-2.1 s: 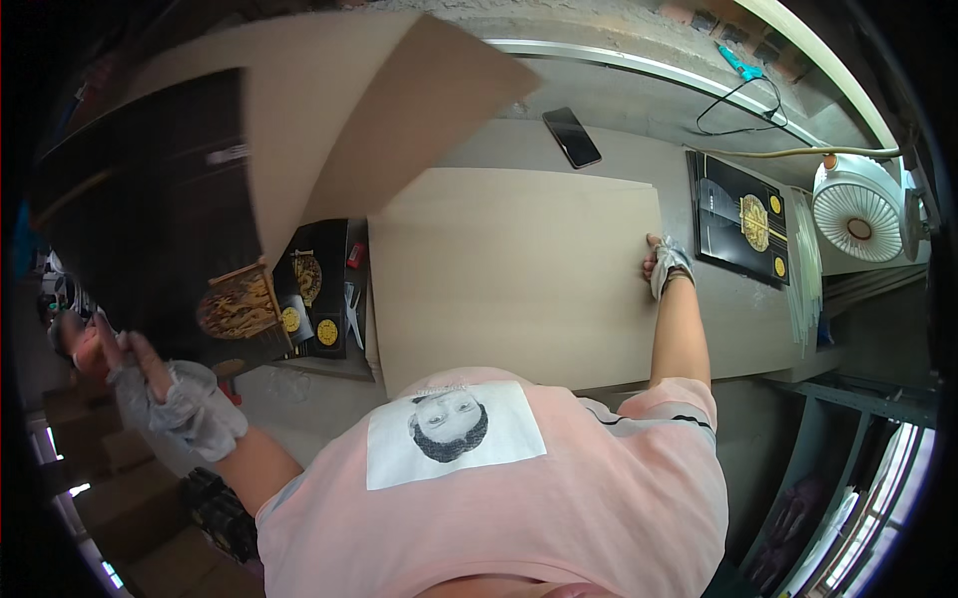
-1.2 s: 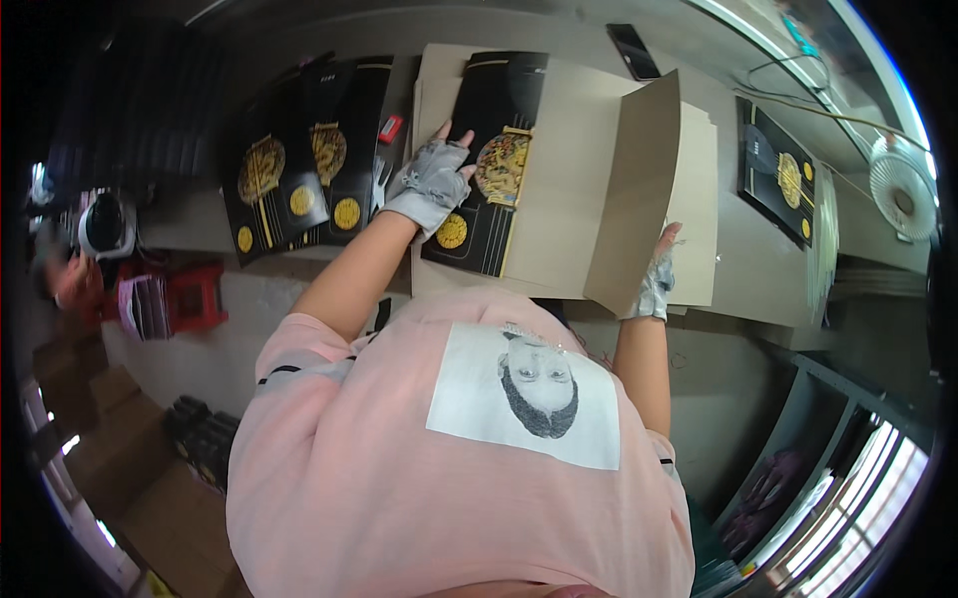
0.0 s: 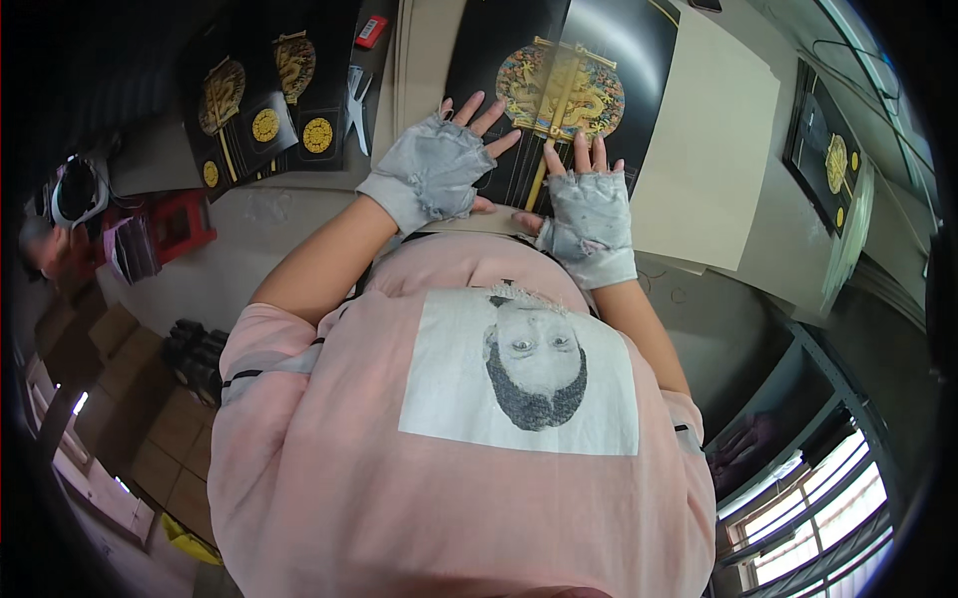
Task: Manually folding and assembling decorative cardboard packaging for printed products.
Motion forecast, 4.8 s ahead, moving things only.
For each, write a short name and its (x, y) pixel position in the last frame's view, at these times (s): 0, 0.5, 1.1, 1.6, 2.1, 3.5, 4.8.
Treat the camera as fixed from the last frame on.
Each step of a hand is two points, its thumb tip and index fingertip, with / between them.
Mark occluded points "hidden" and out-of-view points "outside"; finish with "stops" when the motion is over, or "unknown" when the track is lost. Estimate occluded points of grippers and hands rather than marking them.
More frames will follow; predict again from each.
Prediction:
left hand: (493, 207)/(513, 132) (488, 206)/(515, 145) (490, 204)/(511, 146) (488, 202)/(506, 145) (494, 200)/(514, 141) (467, 187)/(474, 127) (471, 215)/(490, 185)
right hand: (526, 212)/(555, 142) (530, 215)/(521, 164) (537, 211)/(528, 171) (538, 209)/(530, 170) (536, 209)/(528, 164) (625, 214)/(663, 185) (665, 175)/(643, 182)

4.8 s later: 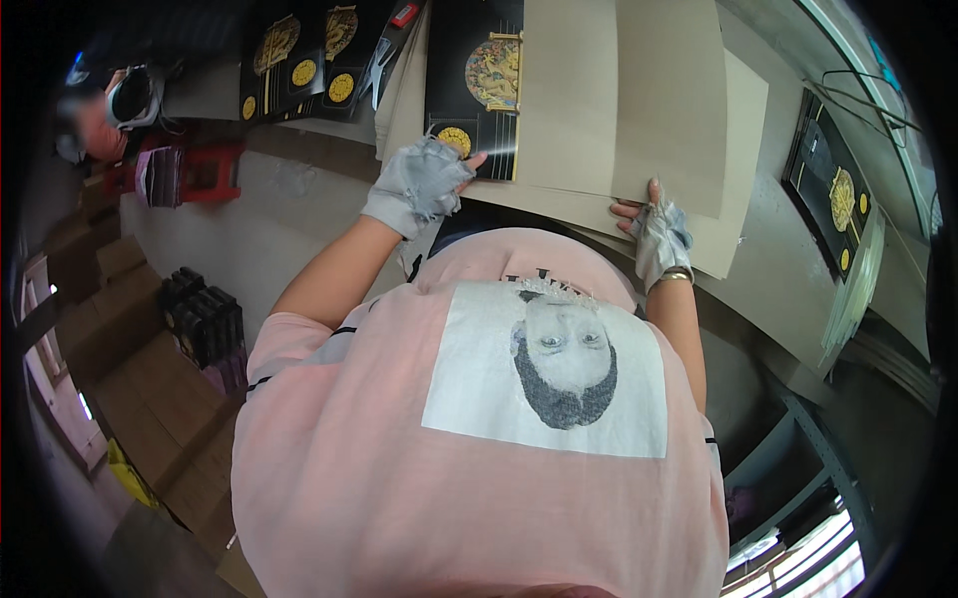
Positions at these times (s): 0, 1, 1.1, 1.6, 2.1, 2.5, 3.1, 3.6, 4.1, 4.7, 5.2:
black and gold printed cardboard cover: (546, 78) (553, 85) (552, 85) (544, 83) (532, 80) (531, 81) (528, 82) (528, 81) (531, 78) stops
left hand: (455, 182)/(478, 158) (479, 193)/(504, 176) (476, 193)/(502, 177) (476, 193)/(502, 175) (484, 195)/(504, 177) (489, 193)/(502, 180) (489, 193)/(502, 182) (480, 199)/(508, 181) (482, 203)/(507, 183) (483, 199)/(508, 178) (496, 121)/(495, 85)
right hand: (652, 176)/(634, 189) (662, 186)/(642, 196) (660, 184)/(644, 192) (634, 187)/(659, 169) (564, 198)/(540, 162) (567, 192)/(539, 161) (563, 192)/(535, 162) (555, 204)/(538, 163) (517, 174)/(512, 142) (522, 175)/(517, 141) (521, 173)/(519, 138)

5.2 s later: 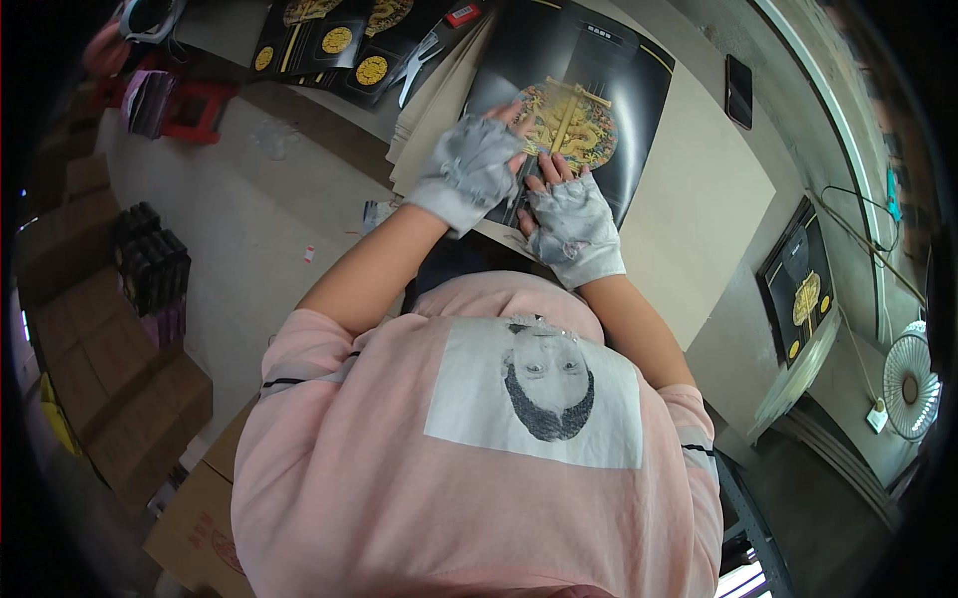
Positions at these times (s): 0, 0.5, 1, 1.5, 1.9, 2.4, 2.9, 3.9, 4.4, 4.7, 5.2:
left hand: (519, 157)/(529, 121) (526, 88)/(514, 49) (536, 16)/outside (564, 100)/(575, 60) (554, 130)/(570, 94) (557, 136)/(569, 97) (560, 139)/(568, 100) (557, 136)/(566, 99) (553, 130)/(568, 94) (557, 131)/(568, 94) (574, 129)/(574, 92)
right hand: (526, 214)/(534, 180) (525, 214)/(536, 167) (523, 221)/(535, 172) (521, 218)/(536, 170) (540, 196)/(565, 158) (606, 107)/(640, 81) (628, 63)/(659, 42) (613, 71)/(633, 35) (561, 228)/(574, 169) (568, 258)/(590, 208) (521, 240)/(545, 188)

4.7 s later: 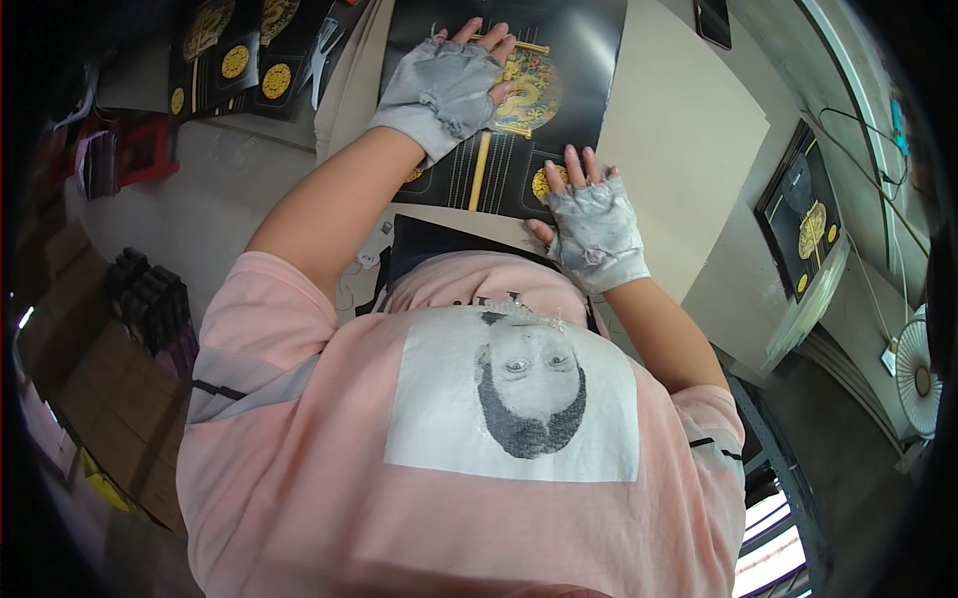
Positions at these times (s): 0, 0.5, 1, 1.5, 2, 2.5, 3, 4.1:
black and gold printed cardboard cover: (498, 87) (498, 95) (483, 94) (492, 89) (492, 95) (490, 101) (487, 100) (387, 10)
left hand: (499, 85)/(504, 39) (512, 83)/(505, 39) (494, 86)/(491, 39) (500, 96)/(501, 48) (494, 114)/(496, 65) unknown
right hand: (535, 224)/(552, 164) (478, 215)/(493, 153) (475, 214)/(484, 155) (538, 181)/(575, 134) (537, 182)/(564, 132) (573, 5)/outside (588, 7)/outside (530, 45)/(542, 27)

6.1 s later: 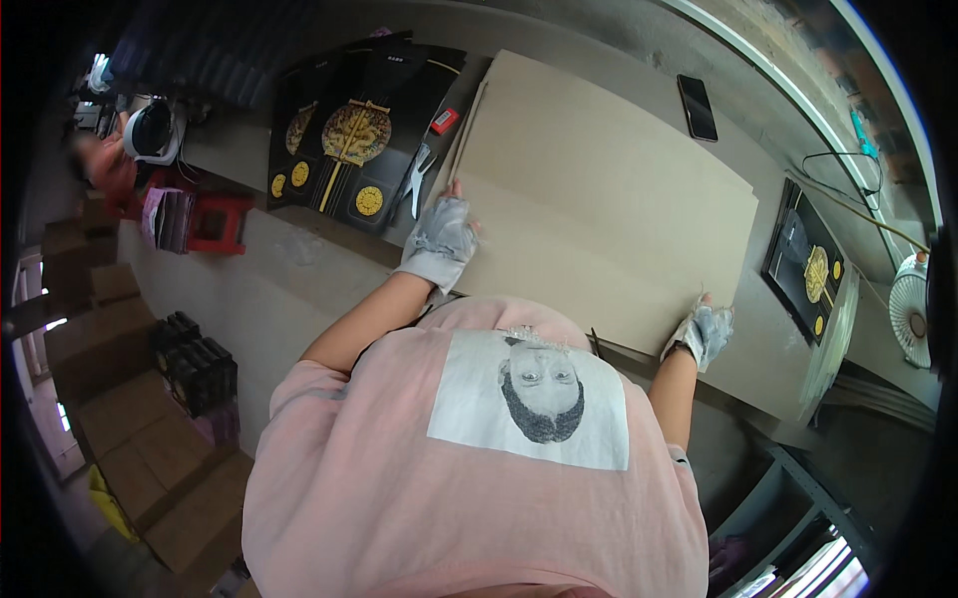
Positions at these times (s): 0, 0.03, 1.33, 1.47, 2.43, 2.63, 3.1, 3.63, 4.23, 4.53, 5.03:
black and gold printed cardboard cover: (591, 202) (593, 203) (602, 225) (624, 230) (616, 233) (611, 234) (613, 233) (618, 248) (624, 252) (617, 243) (613, 232)
left hand: (474, 225)/(455, 180) (473, 222)/(453, 178) (467, 150)/(461, 112) (528, 171)/(520, 126) (577, 214)/(575, 171) (541, 264)/(558, 227) (535, 302)/(554, 249) (531, 304)/(551, 254) (527, 304)/(547, 253) (523, 287)/(536, 249) (510, 265)/(505, 213)
right hand: (700, 294)/(726, 310) (701, 293)/(728, 308) (616, 264)/(626, 237) (616, 261)/(625, 234) (565, 248)/(576, 239) (567, 250)/(578, 239) (568, 247)/(579, 237) (565, 247)/(570, 241) (560, 254)/(575, 238) (544, 258)/(571, 227) (548, 258)/(578, 230)

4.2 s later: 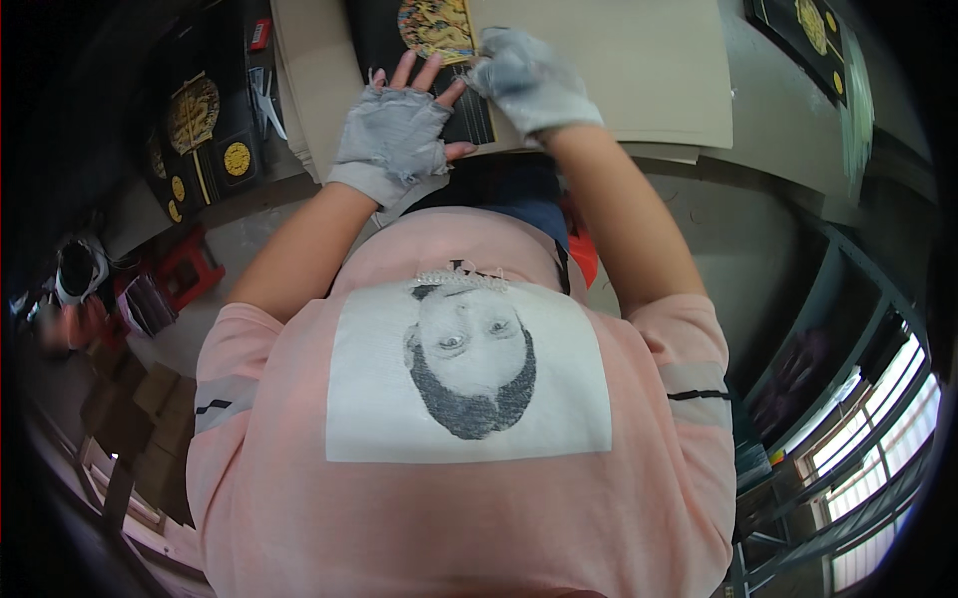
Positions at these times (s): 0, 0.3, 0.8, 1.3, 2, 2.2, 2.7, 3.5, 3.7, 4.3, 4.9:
black and gold printed cardboard cover: (546, 27) (532, 19) (526, 12) (526, 8) (529, 17) (518, 1) (525, 11) (537, 10) (527, 14) (518, 13) (529, 18)
left hand: (466, 147)/(456, 79) (449, 131)/(440, 81) (419, 115)/(381, 65) (399, 0)/outside outside outside (403, 47)/(357, 15) (421, 84)/(373, 43) (422, 103)/(365, 60) (363, 41)/(317, 7) (355, 47)/(326, 18)
right hand: (470, 70)/(483, 45) (454, 86)/(466, 34) (461, 83)/(479, 34) (466, 94)/(482, 45) unknown

